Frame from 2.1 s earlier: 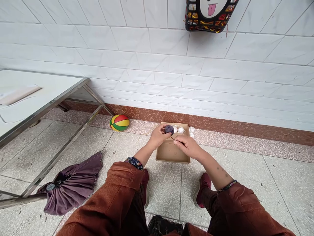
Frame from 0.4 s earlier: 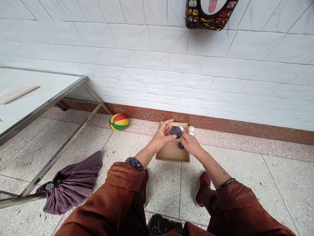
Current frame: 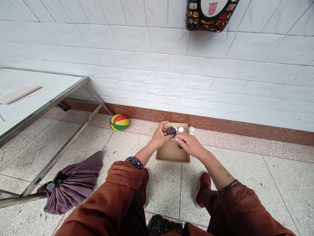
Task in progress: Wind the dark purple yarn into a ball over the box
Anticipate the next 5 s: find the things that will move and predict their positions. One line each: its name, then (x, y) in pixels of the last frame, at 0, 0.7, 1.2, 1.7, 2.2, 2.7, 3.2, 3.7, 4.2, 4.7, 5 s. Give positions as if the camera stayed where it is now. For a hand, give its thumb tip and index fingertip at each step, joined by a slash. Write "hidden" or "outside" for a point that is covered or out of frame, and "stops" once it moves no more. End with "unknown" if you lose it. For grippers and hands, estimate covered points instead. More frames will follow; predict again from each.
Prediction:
left hand: (174, 136)/(169, 123) (174, 135)/(171, 121) (178, 140)/(177, 130) (174, 133)/(171, 123) (175, 139)/(172, 126) (175, 135)/(173, 123) (174, 137)/(171, 125) (175, 135)/(174, 123) (174, 136)/(171, 124) (175, 134)/(175, 123) (175, 131)/(172, 121)
right hand: (175, 139)/(175, 144) (175, 140)/(175, 143) (179, 133)/(178, 137) (175, 139)/(173, 141) (178, 135)/(178, 139) (177, 137)/(176, 140) (175, 138)/(174, 141) (177, 138)/(176, 140) (177, 137)/(176, 141) (178, 138)/(177, 141) (173, 148)/(173, 151)

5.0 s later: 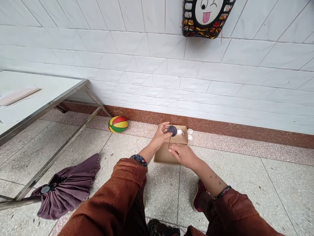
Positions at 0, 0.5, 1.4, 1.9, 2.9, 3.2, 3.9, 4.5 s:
large dark purple yarn ball: (172, 130) (195, 138) (178, 159) (166, 156) (170, 134) (172, 135) (170, 134) (179, 146)
left hand: (173, 134)/(170, 123) (193, 139)/(195, 127) (180, 165)/(179, 147) (164, 161)/(165, 144) (171, 136)/(166, 124) (174, 139)/(169, 125) (173, 136)/(169, 125) (178, 149)/(184, 134)
right hand: (169, 150)/(170, 153) (197, 131)/(194, 134) (183, 153)/(180, 155) (174, 161)/(172, 163) (172, 147)/(172, 151) (173, 140)/(171, 143) (173, 146)/(174, 150) (184, 135)/(184, 139)

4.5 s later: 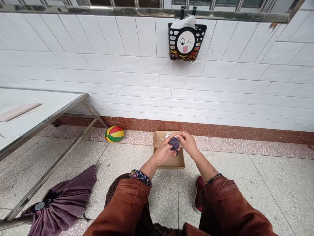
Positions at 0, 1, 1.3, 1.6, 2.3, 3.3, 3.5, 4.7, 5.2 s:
large dark purple yarn ball: (174, 144) (168, 139) (177, 147) (173, 143) (176, 146) (177, 147) (174, 143) (160, 134) (175, 146)
left hand: (173, 146)/(177, 134) (171, 140)/(166, 135) (179, 152)/(177, 141) (174, 146)/(173, 138) (177, 150)/(176, 141) (177, 153)/(176, 138) (174, 148)/(171, 134) (162, 136)/(157, 131) (175, 152)/(174, 142)
right hand: (177, 135)/(177, 139) (169, 150)/(169, 152) (179, 136)/(179, 139) (177, 140)/(178, 144) (179, 136)/(178, 139) (181, 132)/(180, 136) (177, 136)/(178, 140) (164, 157)/(165, 160) (177, 138)/(176, 141)

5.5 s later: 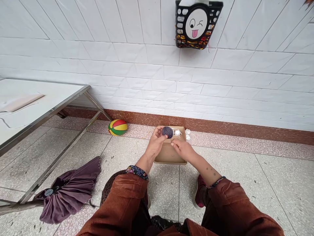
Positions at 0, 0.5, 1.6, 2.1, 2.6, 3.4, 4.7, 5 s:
large dark purple yarn ball: (167, 132) (175, 141) (174, 140) (167, 133) (176, 141) (171, 135) (174, 140) (173, 138)
small dark purple yarn ball: (179, 149) (179, 149) (181, 150) (179, 148) (178, 147) (174, 150) (182, 158) (177, 159)
left hand: (168, 136)/(164, 128) (176, 146)/(174, 136) (175, 144)/(173, 136) (168, 135)/(165, 129) (177, 145)/(176, 136) (172, 138)/(169, 131) (176, 144)/(172, 132) (172, 140)/(171, 129)
right hand: (172, 144)/(171, 146) (179, 139)/(178, 143) (178, 136)/(177, 140) (170, 147)/(170, 149) (181, 133)/(180, 136) (175, 140)/(174, 144) (178, 137)/(178, 140) (178, 136)/(177, 140)

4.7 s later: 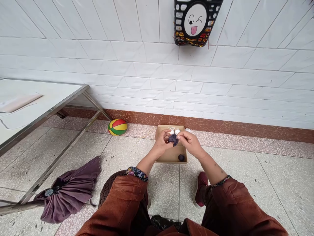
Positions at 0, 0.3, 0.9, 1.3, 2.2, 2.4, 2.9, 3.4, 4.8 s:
large dark purple yarn ball: (173, 140) (172, 138) (170, 136) (176, 140) (177, 143) (171, 136) (169, 136) stops
left hand: (175, 144)/(171, 132) (172, 140)/(170, 129) (173, 139)/(168, 129) (176, 145)/(174, 131) (178, 148)/(177, 133) (170, 139)/(168, 127) (171, 139)/(166, 129) (169, 137)/(166, 125) (169, 136)/(166, 129)
right hand: (177, 137)/(177, 140) (177, 135)/(176, 139) (174, 142)/(173, 146) (179, 133)/(179, 138) (181, 132)/(181, 136) (175, 137)/(175, 141) (175, 141)/(174, 143) stops

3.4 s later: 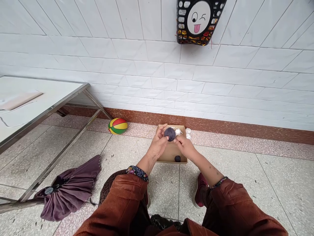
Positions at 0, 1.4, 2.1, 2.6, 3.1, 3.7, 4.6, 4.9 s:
large dark purple yarn ball: (170, 134) (169, 134) (177, 143) (164, 132) (180, 150) (169, 136) (170, 136) (163, 133)
small dark purple yarn ball: (178, 159) (176, 156) (181, 158) (182, 159) (184, 159) (183, 159) (182, 153) (180, 152)
left hand: (170, 137)/(167, 125) (170, 136)/(167, 129) (178, 146)/(177, 137) (166, 133)/(161, 129) (181, 156)/(182, 146) (171, 140)/(168, 131) (170, 139)/(168, 130) (165, 134)/(161, 128)
right hand: (174, 140)/(174, 144) (174, 141)/(173, 143) (181, 133)/(181, 136) (168, 151)/(169, 155) (191, 126)/(188, 130) (176, 141)/(176, 144) (176, 139)/(175, 142) (167, 157)/(169, 161)

